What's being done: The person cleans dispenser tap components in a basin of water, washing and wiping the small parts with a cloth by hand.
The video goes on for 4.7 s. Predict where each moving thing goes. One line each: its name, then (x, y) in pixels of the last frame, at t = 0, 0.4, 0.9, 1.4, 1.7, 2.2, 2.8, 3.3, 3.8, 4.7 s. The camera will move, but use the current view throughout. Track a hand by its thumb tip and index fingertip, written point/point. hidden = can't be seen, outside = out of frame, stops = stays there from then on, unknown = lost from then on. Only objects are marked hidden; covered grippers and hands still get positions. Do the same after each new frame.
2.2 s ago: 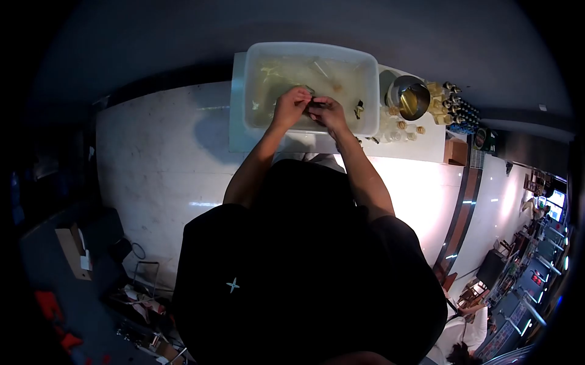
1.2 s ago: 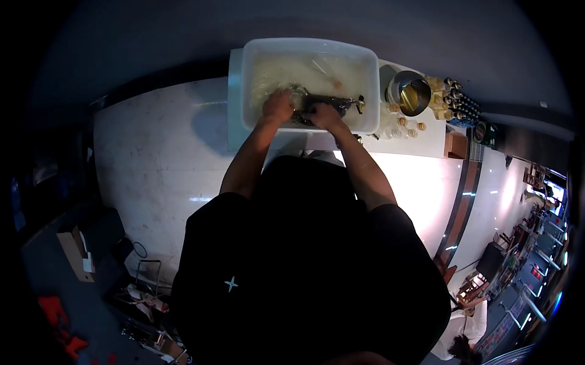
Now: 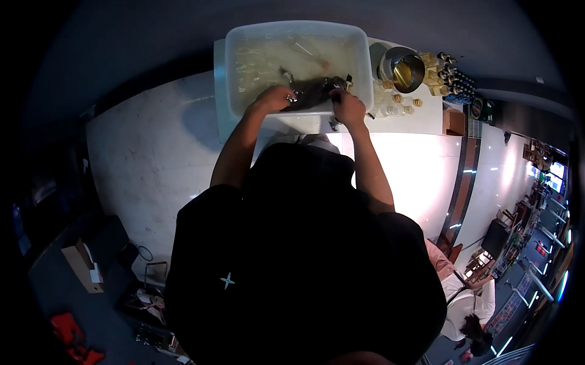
left hand: (287, 102)/(294, 98) (281, 102)/(291, 94) (286, 78)/(286, 79) (285, 71)/(291, 66) (295, 84)/(292, 72) (294, 85)/(291, 81) (286, 82)/(284, 81) (285, 81)/(283, 80) (287, 85)/(294, 79) (280, 79)/(284, 76)
right hand: (335, 101)/(334, 93) (333, 101)/(331, 93) (332, 101)/(330, 92) (323, 94)/(330, 83) (307, 92)/(313, 79) (313, 87)/(318, 76) (304, 102)/(305, 87) (305, 106)/(313, 95) (297, 96)/(300, 88) (317, 74)/(313, 87)

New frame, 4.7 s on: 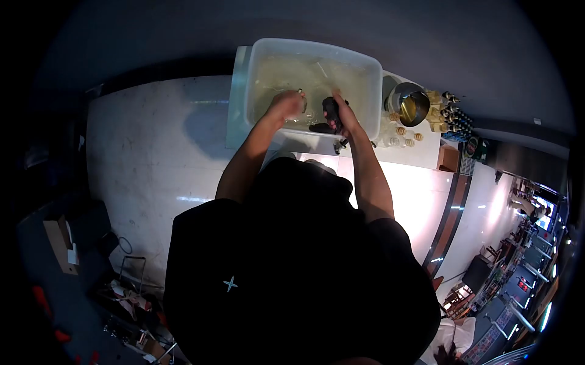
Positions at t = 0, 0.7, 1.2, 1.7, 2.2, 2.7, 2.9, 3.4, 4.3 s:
dark gray cloth: (330, 113) (326, 126) (321, 123) (321, 119) (328, 102) (323, 105) (318, 104) (316, 104) (313, 105)
right hand: (333, 98)/(328, 109) (318, 116)/(325, 125) (310, 128)/(318, 127) (316, 128)/(319, 119) (330, 98)/(330, 90) (325, 95)/(325, 91) (322, 92)/(321, 89) (319, 92)/(322, 95) (307, 106)/(318, 98)

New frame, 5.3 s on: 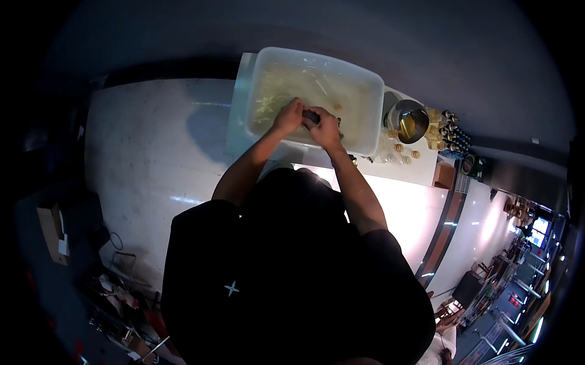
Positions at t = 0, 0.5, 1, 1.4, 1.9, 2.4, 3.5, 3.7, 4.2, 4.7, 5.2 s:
dark gray cloth: (312, 117) (314, 119) (318, 125) (315, 116) (306, 114) (318, 110) (305, 118) (310, 112) (300, 112) (305, 113) (312, 116)
gold dispenser pump head: (302, 111) (304, 112) (301, 112) (299, 111) (296, 109) (292, 106) (289, 103) (289, 102) (288, 105) (288, 108) (295, 113)
left hand: (302, 102)/(300, 106) (305, 102)/(302, 113) (300, 127)/(296, 126) (296, 104)/(299, 113) (293, 102)/(299, 109) (292, 94)/(297, 107) (285, 93)/(290, 103) (284, 92)/(288, 104) (294, 95)/(300, 102) (289, 98)/(290, 105) (297, 104)/(293, 114)
right hand: (305, 119)/(308, 109) (319, 108)/(313, 113) (321, 116)/(322, 118) (309, 114)/(315, 106) (299, 118)/(305, 103) (314, 106)/(322, 101) (303, 116)/(305, 116) (312, 105)/(309, 104) (293, 113)/(298, 100) (301, 104)/(303, 100) (303, 110)/(309, 104)

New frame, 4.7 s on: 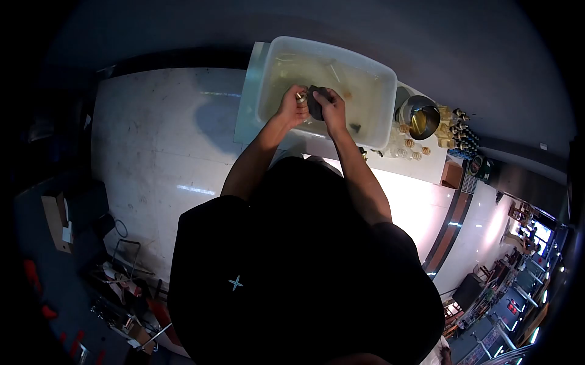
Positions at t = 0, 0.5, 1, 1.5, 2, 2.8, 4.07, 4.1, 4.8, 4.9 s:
gold dispenser pump head: (301, 98) (308, 103) (307, 100) (306, 98) hidden hidden hidden hidden (314, 105) (314, 105)
left hand: (302, 88)/(303, 95) (310, 94)/(305, 104) (308, 82)/(311, 107) (308, 89)/(311, 96) (309, 88)/(313, 95) (308, 88)/(313, 97) (309, 85)/(315, 104) (309, 85)/(315, 104) (312, 93)/(313, 108) (313, 94)/(312, 109)
right hand: (314, 95)/(316, 91) (316, 100)/(322, 95) (308, 115)/(317, 103) (314, 106)/(321, 100) (308, 105)/(314, 96) (306, 103)/(311, 96) (312, 113)/(315, 98) (312, 114)/(315, 100) (319, 107)/(321, 98) (321, 109)/(323, 98)

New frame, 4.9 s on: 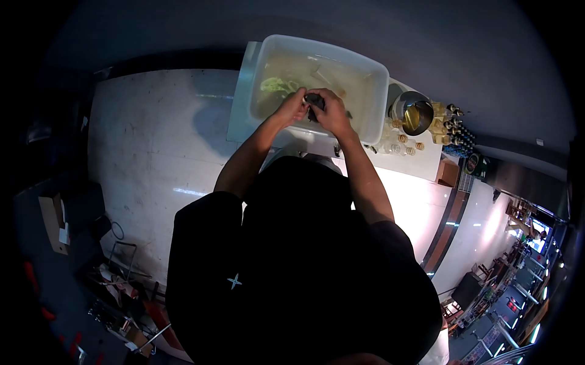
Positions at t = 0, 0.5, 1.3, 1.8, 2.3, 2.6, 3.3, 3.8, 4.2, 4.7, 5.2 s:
dark gray cloth: (314, 105) (319, 109) (312, 106) (326, 97) (321, 95) (327, 100) (329, 96) (320, 101) (329, 98) (331, 99) (326, 110)
gold dispenser pump head: (305, 100) (305, 96) (306, 101) (306, 104) (306, 102) (316, 101) hidden hidden (315, 96) (322, 98) (323, 93)
left hand: (304, 90)/(303, 105) (302, 85)/(306, 101) (304, 89)/(306, 103) (303, 90)/(303, 103) (305, 93)/(313, 101) (313, 89)/(312, 100) (318, 89)/(313, 96) (309, 96)/(309, 104) (315, 101)/(313, 102) (322, 94)/(318, 99) (323, 98)/(322, 86)
right hand: (312, 104)/(313, 92) (317, 103)/(318, 91) (310, 103)/(315, 95) (326, 94)/(333, 84) (313, 100)/(322, 87) (320, 94)/(321, 95) (321, 92)/(323, 93) (313, 108)/(325, 93) (322, 104)/(335, 89) (326, 92)/(325, 91) (328, 97)/(321, 97)

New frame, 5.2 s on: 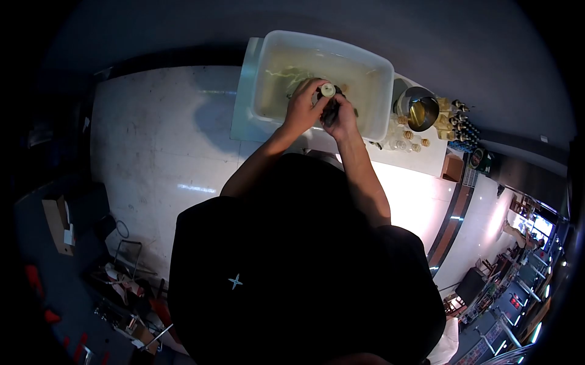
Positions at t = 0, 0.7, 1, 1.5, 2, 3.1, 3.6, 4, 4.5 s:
dark gray cloth: (331, 107) (343, 110) (342, 108) (341, 106) (340, 107) (345, 108) (334, 108) (328, 118) hidden
gold dispenser pump head: (327, 90) (316, 109) (312, 106) hidden hidden hidden (312, 88) (306, 92) (305, 94)
left hand: (328, 95)/(326, 83) (312, 111)/(308, 110) (307, 110)/(303, 109) (309, 110)/(304, 110) (318, 106)/(308, 108) (308, 111)/(314, 104) (312, 88)/(312, 84) (310, 93)/(309, 89) (310, 96)/(307, 92)
right hand: (333, 94)/(326, 94) (345, 101)/(343, 99) (350, 99)/(346, 97) (350, 99)/(346, 96) (349, 100)/(344, 96) (355, 101)/(350, 97) (336, 99)/(338, 96) (320, 123)/(325, 119) (330, 125)/(331, 123)

